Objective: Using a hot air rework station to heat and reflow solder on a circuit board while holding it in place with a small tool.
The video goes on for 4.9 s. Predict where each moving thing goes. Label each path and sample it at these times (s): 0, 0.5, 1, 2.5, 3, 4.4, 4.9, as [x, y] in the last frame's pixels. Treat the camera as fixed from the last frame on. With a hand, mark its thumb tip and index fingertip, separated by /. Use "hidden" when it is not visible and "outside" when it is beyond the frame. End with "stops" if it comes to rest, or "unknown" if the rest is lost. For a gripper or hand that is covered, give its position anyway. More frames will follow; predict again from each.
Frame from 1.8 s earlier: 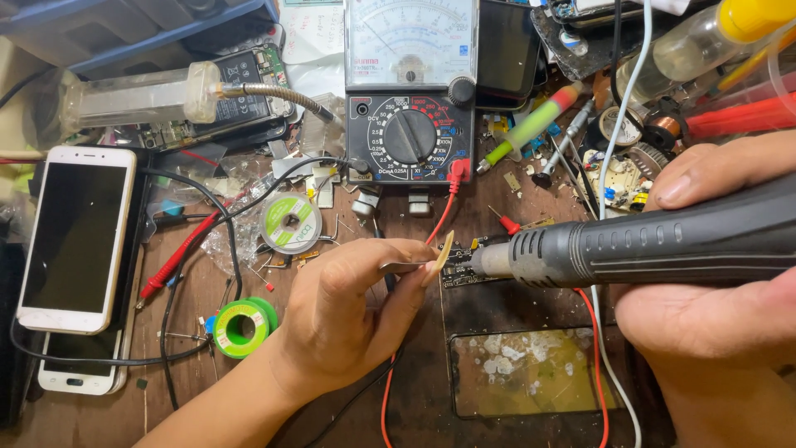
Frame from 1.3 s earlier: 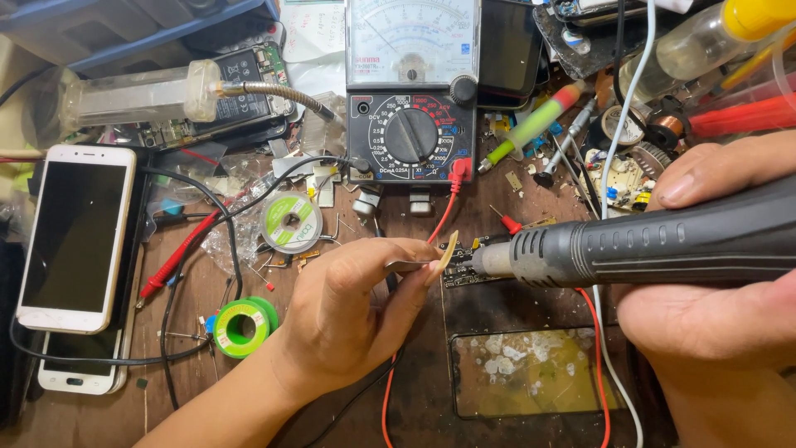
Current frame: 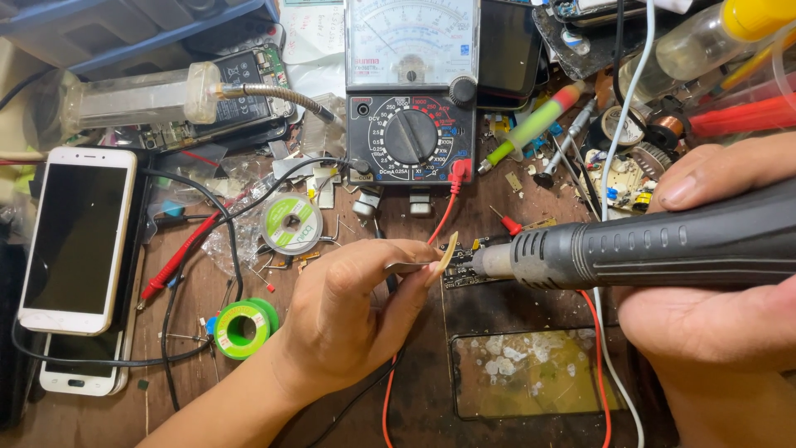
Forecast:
black hot air gun: [641, 249] [642, 251] [642, 271] [641, 245] stops
right hand: [779, 202]/[710, 214] outside/[709, 213] [610, 244]/[680, 218] outside/[698, 203] outside/[691, 213] outside/[704, 225] outside/[701, 219]

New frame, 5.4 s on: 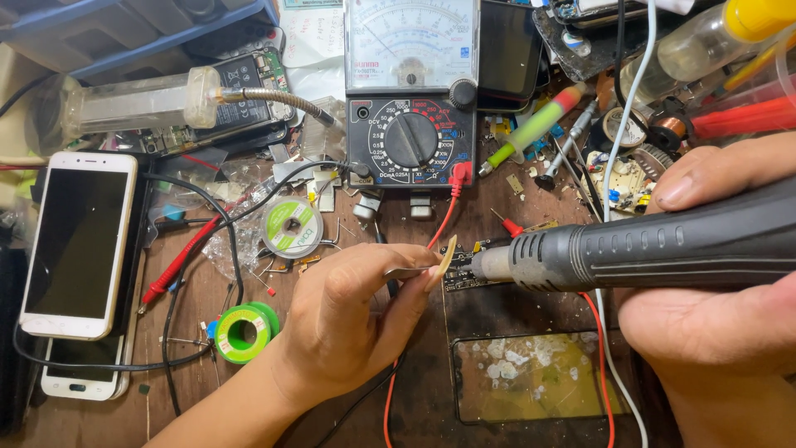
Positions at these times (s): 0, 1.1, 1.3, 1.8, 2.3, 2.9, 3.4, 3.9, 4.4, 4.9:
black hot air gun: [641, 250] [641, 252] [641, 250] [642, 280] [638, 269] [639, 249] stops
right hand: outside/[698, 220] outside/[702, 227] outside/[705, 230] [618, 241]/[678, 217] [637, 291]/[681, 199] [721, 251]/[691, 239] [780, 212]/[704, 215] outside/[707, 223] outside/[706, 229] outside/[707, 230]

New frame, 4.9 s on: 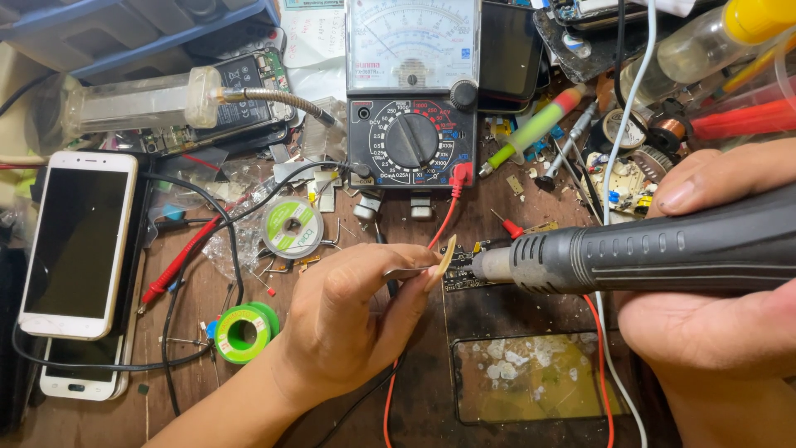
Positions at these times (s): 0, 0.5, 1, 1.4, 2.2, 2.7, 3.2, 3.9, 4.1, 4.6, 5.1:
black hot air gun: [641, 254] [641, 253] [642, 252] [641, 251] [651, 277] [652, 275] [656, 272] [653, 257] [663, 263] [676, 252] [673, 254]
metal tweezers with yellowish end: [418, 270] [417, 270] [418, 269] [418, 269] [399, 260] [407, 258] [412, 262] [433, 268] [416, 266] [409, 267] [408, 267]
left hand: [432, 279]/[403, 262] [432, 278]/[402, 261] [434, 278]/[403, 259] [434, 278]/[403, 259] [418, 270]/[379, 248] [425, 267]/[393, 248] [429, 269]/[399, 249] [446, 280]/[416, 259] [435, 274]/[399, 254] [427, 275]/[392, 256] [428, 275]/[392, 254]
right hand: outside/[708, 230] outside/[713, 232] outside/[716, 228] outside/[707, 226] [647, 212]/[694, 205] [668, 278]/[685, 219] [649, 310]/[710, 209] [619, 259]/[666, 330] outside/[723, 223] outside/[701, 205] outside/[696, 207]

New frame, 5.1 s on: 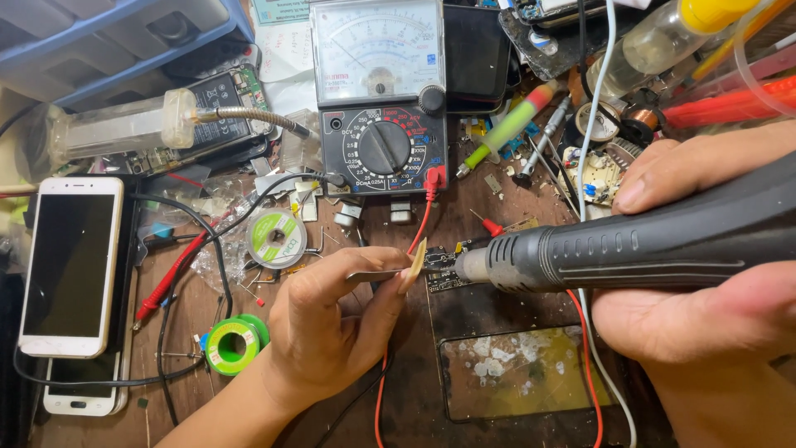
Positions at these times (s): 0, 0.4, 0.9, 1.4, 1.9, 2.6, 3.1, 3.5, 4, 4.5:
black hot air gun: [628, 250] [623, 251] [624, 251] [624, 251] [628, 273] [624, 264] [623, 248] stops
right hand: outside/[656, 201] [790, 289]/[657, 202] [785, 292]/[661, 203] outside/[669, 197] [791, 270]/[664, 212] [778, 236]/[653, 203] [783, 238]/[656, 194] [779, 270]/[656, 202] [772, 281]/[653, 205] [776, 276]/[651, 209]

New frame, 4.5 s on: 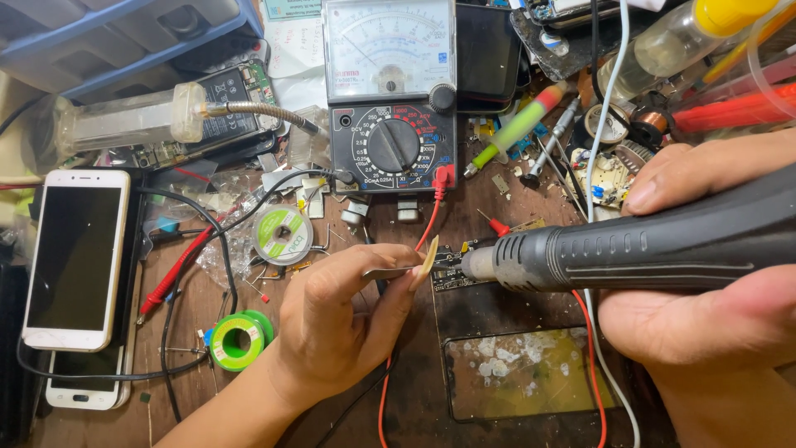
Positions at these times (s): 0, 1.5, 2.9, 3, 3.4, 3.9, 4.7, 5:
black hot air gun: [632, 253] [636, 266] [630, 250] [631, 250] [630, 249] [630, 249] [634, 267] [635, 284]
right hand: outside/[662, 212] outside/[692, 207] outside/[682, 210] outside/[680, 208] outside/[679, 208] outside/[686, 213] [655, 314]/[689, 212] [607, 289]/[673, 225]

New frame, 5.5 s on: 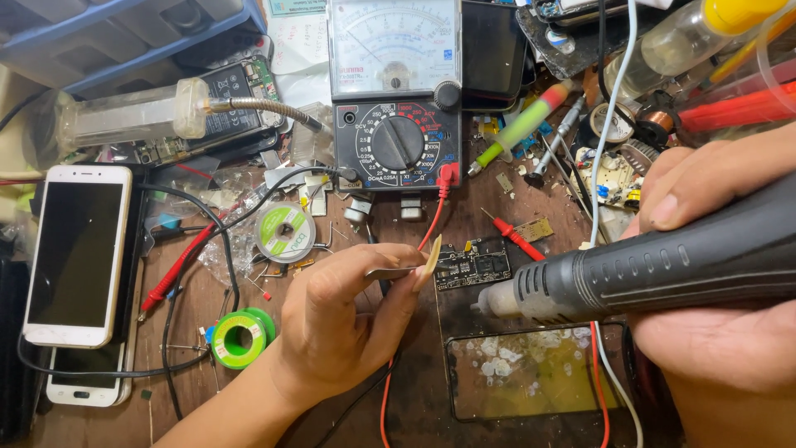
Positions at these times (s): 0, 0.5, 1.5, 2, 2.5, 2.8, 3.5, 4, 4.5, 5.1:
black hot air gun: [641, 274] [640, 248] [636, 246] [636, 246] [637, 246] [637, 246] [642, 283] [641, 280] [642, 274] [642, 243]
right hand: [618, 284]/[675, 208] [707, 216]/[697, 210] outside/[686, 208] outside/[690, 199] outside/[690, 202] outside/[688, 201] [623, 312]/[686, 218] [627, 318]/[664, 203] [630, 325]/[673, 192] [637, 250]/[683, 275]

